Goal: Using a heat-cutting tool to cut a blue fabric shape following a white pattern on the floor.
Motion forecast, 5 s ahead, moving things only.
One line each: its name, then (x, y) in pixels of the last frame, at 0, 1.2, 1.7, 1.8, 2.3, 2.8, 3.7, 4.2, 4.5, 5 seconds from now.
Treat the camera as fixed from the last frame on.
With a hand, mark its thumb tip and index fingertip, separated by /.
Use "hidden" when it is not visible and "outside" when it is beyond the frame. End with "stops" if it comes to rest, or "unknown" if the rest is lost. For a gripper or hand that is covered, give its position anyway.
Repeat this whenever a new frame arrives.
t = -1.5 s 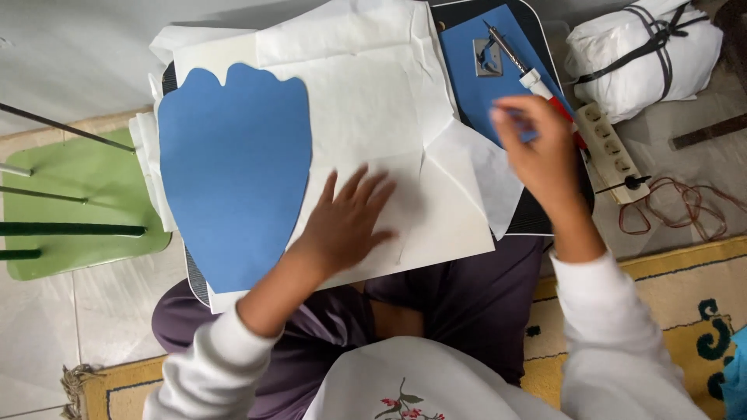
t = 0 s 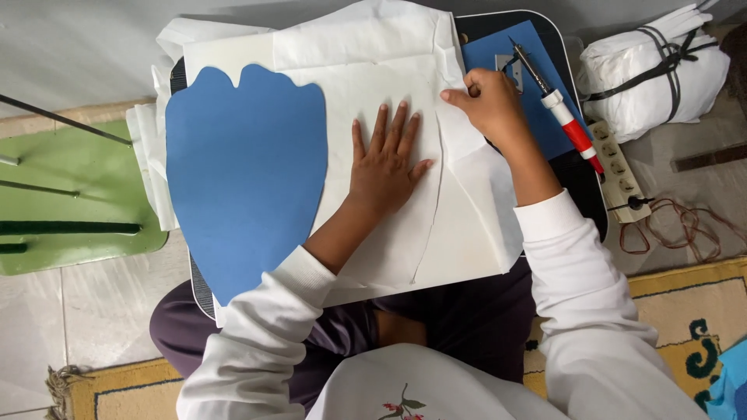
left hand: (433, 161)/(417, 113) (431, 149)/(415, 102) (433, 142)/(414, 92) (433, 142)/(414, 93) (432, 142)/(415, 94) stops
right hand: (444, 93)/(478, 100) (443, 74)/(476, 87) (429, 75)/(466, 73) (428, 73)/(459, 75) (426, 70)/(448, 69) (424, 61)/(445, 64) (425, 66)/(458, 56) (422, 69)/(450, 54) (423, 65)/(447, 51) (431, 85)/(447, 37)

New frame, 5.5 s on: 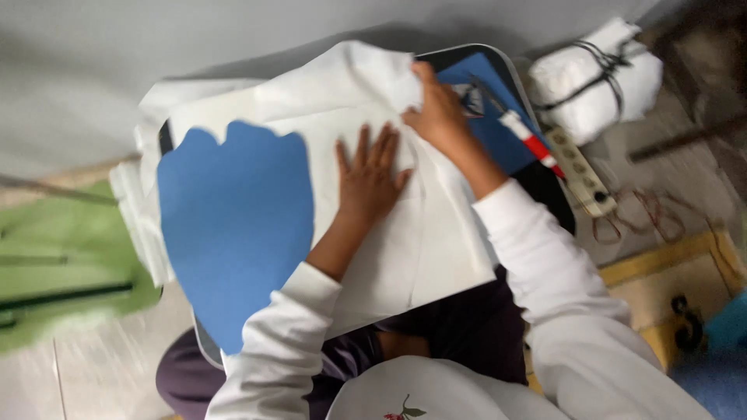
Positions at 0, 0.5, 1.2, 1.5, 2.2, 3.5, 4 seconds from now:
white fabric sheet: (376, 181) (304, 205) (390, 197) (386, 195) (372, 179) stops
red and white soldering iron: (516, 125) (516, 125) (516, 125) (516, 125) (516, 125) (535, 82) (468, 124)
left hand: (408, 172)/(395, 131) (325, 193)/(340, 171) (375, 180)/(352, 137) (367, 206)/(340, 162) (372, 209)/(339, 168) (418, 166)/(391, 122) (407, 196)/(377, 156)
right hand: (407, 115)/(414, 70) (400, 233)/(404, 199) (525, 302)/(521, 292) (515, 268)/(510, 252) (485, 194)/(482, 182) (538, 115)/(546, 98) (487, 138)/(486, 119)

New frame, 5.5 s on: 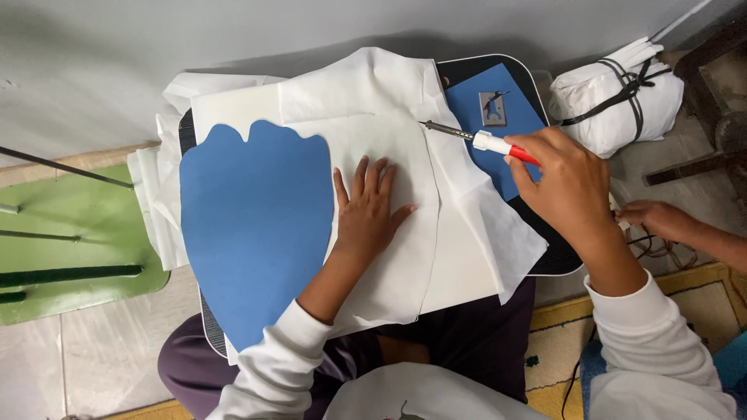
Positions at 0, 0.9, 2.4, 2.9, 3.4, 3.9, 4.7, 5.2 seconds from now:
red and white soldering iron: (491, 144) (490, 148) (729, 139) hidden hidden hidden hidden hidden
left hand: (415, 205)/(391, 167) (407, 221)/(385, 182) (387, 278)/(367, 237) (411, 267)/(388, 218) (428, 206)/(404, 156) (428, 205)/(404, 157) (425, 204)/(386, 158) (408, 190)/(371, 148)
right hand: (514, 155)/(509, 140) (513, 158)/(506, 144) (640, 206)/(667, 200) (445, 119)/(445, 109) (427, 88)/(429, 66) (427, 71)/(425, 56) (367, 90)/(370, 86) (359, 83)/(368, 77)

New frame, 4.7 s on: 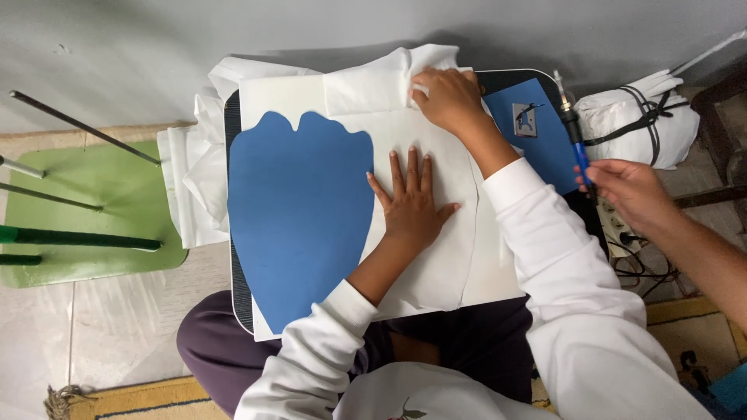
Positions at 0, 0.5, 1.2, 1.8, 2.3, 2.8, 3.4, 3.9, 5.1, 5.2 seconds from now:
blue petal-shaped template: (299, 217) (299, 217) (296, 223) (265, 247) (261, 261) (257, 248) stops
blue and black soldering iron: (574, 134) (574, 134) (574, 134) (574, 134) (550, 139) (591, 131) (612, 160) (611, 168) (495, 101) (489, 109)
left hand: (459, 203)/(426, 155) (444, 188)/(412, 144) (373, 210)/(330, 166) (359, 235)/(310, 195) (354, 247)/(303, 206) (476, 213)/(474, 185) (608, 156)/(592, 160) (616, 161)/(602, 187) (390, 161)/(367, 134) (393, 167)/(373, 135)
right hand: (415, 89)/(415, 86) (404, 82)/(413, 77) (410, 211)/(408, 177) (545, 168)/(546, 158) (546, 165)/(557, 165) (588, 152)/(597, 153) (625, 204)/(632, 208) (614, 187)/(594, 169) (500, 100)/(501, 96) (492, 103)/(492, 99)

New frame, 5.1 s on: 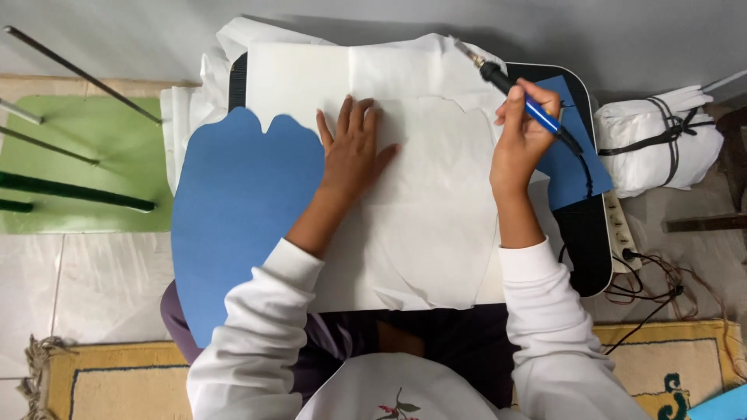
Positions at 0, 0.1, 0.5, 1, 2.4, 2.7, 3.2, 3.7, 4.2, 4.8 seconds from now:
blue and black soldering iron: (514, 92) (507, 100) (480, 117) (475, 119) (469, 128) (469, 129) (469, 130) (469, 134) (544, 108) (590, 116)
left hand: (396, 146)/(375, 114) (398, 152)/(381, 116) (412, 154)/(390, 111) (391, 148)/(386, 115) (386, 147)/(385, 115) (389, 148)/(385, 113) (389, 149)/(385, 114) (389, 149)/(385, 114) (391, 148)/(386, 115) (431, 129)/(431, 102)
right hand: (519, 92)/(521, 88) (510, 94)/(511, 90) (483, 103)/(484, 113) (476, 105)/(475, 118) (466, 115)/(467, 128) (467, 117)/(468, 129) (467, 116)/(467, 130) (468, 121)/(469, 132) (556, 98)/(551, 108) (609, 111)/(596, 118)

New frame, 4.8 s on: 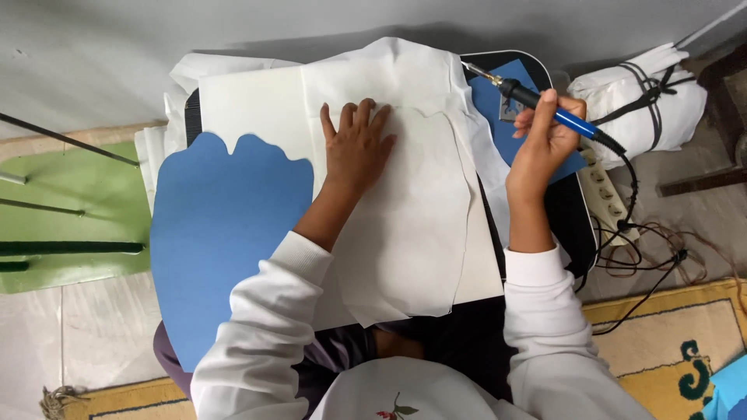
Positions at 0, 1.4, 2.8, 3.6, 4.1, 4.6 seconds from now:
white fabric sheet: (404, 180) (404, 180) (401, 182) (399, 185) (393, 181) (389, 184)
blue and black soldering iron: (538, 102) (596, 167) (457, 235) (462, 234) (480, 216) (468, 216)
left hand: (390, 136)/(385, 110) (367, 245)/(369, 230) (416, 348)/(414, 310) (424, 343)/(438, 317) (452, 350)/(441, 305) (470, 358)/(463, 305)
right hand: (551, 96)/(542, 104) (613, 172)/(584, 159) (466, 234)/(456, 228) (473, 232)/(465, 228) (495, 215)/(480, 211) (479, 212)/(470, 212)

